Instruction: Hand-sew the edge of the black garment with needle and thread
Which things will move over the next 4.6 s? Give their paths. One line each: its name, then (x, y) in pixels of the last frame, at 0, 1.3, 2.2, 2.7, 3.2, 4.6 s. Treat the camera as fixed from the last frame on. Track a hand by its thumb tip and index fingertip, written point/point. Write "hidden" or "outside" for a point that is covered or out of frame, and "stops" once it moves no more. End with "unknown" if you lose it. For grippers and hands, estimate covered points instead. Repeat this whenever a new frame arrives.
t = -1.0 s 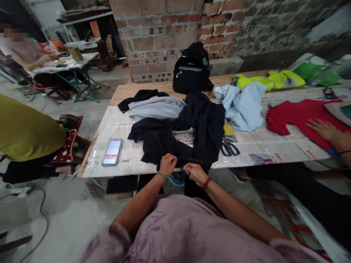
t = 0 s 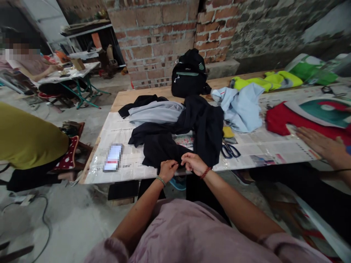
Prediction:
left hand: (178, 164)/(179, 166) (176, 166)/(179, 166) (178, 166)/(179, 166) (179, 168)/(180, 165) (176, 169)/(180, 168) (173, 161)/(175, 160)
right hand: (181, 158)/(182, 158) (180, 167)/(175, 168) (178, 150)/(179, 150) (185, 149)/(184, 150) (190, 189)/(186, 191) (235, 151)/(229, 147)

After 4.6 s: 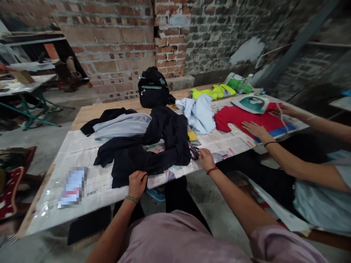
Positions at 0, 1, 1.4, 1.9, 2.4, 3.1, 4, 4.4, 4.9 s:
large dark-handled scissors: (195, 151) (204, 197) (191, 202) (187, 205) (183, 207) (176, 203) (172, 201) (176, 200) (209, 153)
left hand: (146, 175)/(147, 174) (140, 177)/(142, 177) (155, 185)/(152, 185) (153, 184)/(153, 185) (154, 200)/(154, 202) (155, 201)/(156, 194) (154, 200)/(157, 193) (155, 204)/(158, 194) (158, 205)/(161, 194)
right hand: (199, 154)/(194, 152) (204, 199)/(198, 192) (191, 202)/(185, 199) (184, 205)/(180, 200) (181, 212)/(180, 206) (176, 206)/(175, 206) (170, 204)/(170, 203) (175, 202)/(174, 197) (207, 153)/(212, 152)

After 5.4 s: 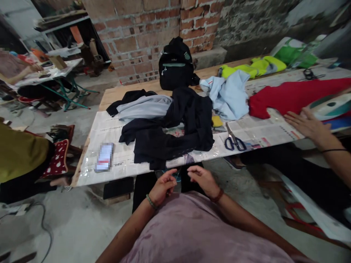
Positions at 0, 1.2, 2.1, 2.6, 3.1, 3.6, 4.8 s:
sewing needle: hidden hidden hidden (173, 171) (165, 145) (166, 149) (162, 150)
left hand: (177, 182)/(176, 171) (177, 184)/(176, 171) (175, 180)/(175, 175) (175, 175)/(174, 175) (156, 164)/(160, 155) (156, 165)/(161, 157) (161, 161)/(164, 154)
right hand: (190, 171)/(189, 169) (180, 174)/(178, 173) (188, 185)/(182, 178) (174, 170)/(175, 172) (165, 147)/(165, 150) (166, 149)/(166, 151) (228, 137)/(226, 138)

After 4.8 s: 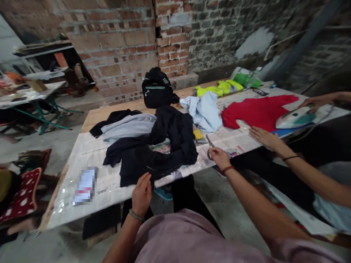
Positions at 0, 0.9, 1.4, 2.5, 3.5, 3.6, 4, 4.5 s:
small pale thread spool: hidden (186, 185) (162, 208) (180, 208) (201, 176) (204, 171) (208, 172) (221, 165)
left hand: (149, 183)/(152, 174) (169, 195)/(171, 189) (158, 210)/(159, 203) (153, 206)/(153, 207) (154, 207)/(153, 207) (154, 207)/(153, 207) (134, 205)/(133, 206) (100, 216)/(94, 217)
right hand: (210, 150)/(208, 151) (189, 190)/(185, 184) (165, 213)/(162, 204) (177, 199)/(173, 198) (200, 178)/(200, 178) (202, 175)/(204, 176) (206, 170)/(205, 169) (215, 164)/(217, 162)

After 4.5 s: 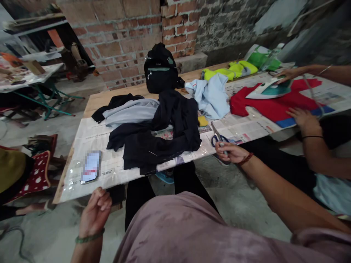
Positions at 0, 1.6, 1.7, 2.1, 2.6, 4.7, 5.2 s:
small pale thread spool: (224, 151) hidden (211, 127) hidden hidden hidden hidden

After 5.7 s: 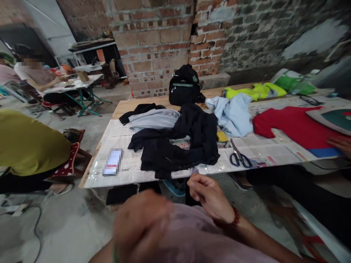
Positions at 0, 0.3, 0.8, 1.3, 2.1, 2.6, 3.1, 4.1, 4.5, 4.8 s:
sewing needle: (168, 160) (168, 160) (168, 160) (168, 160) (168, 160) (168, 160) (172, 162) (187, 169) (187, 172) (188, 172)
left hand: (165, 199)/(167, 196) (180, 186)/(182, 180) (182, 188)/(185, 191) (177, 187)/(180, 191) (185, 189)/(188, 192) (170, 161)/(169, 161) (171, 158)/(171, 160) (188, 171)/(187, 173) (190, 175)/(189, 176) (190, 175)/(190, 175)
right hand: (190, 183)/(192, 188) (187, 185)/(189, 189) (185, 188)/(186, 193) (182, 188)/(182, 191) (188, 188)/(191, 191) (190, 189)/(192, 194) (187, 193)/(189, 198) (194, 171)/(190, 172) (193, 172)/(189, 174) (194, 172)/(191, 174)

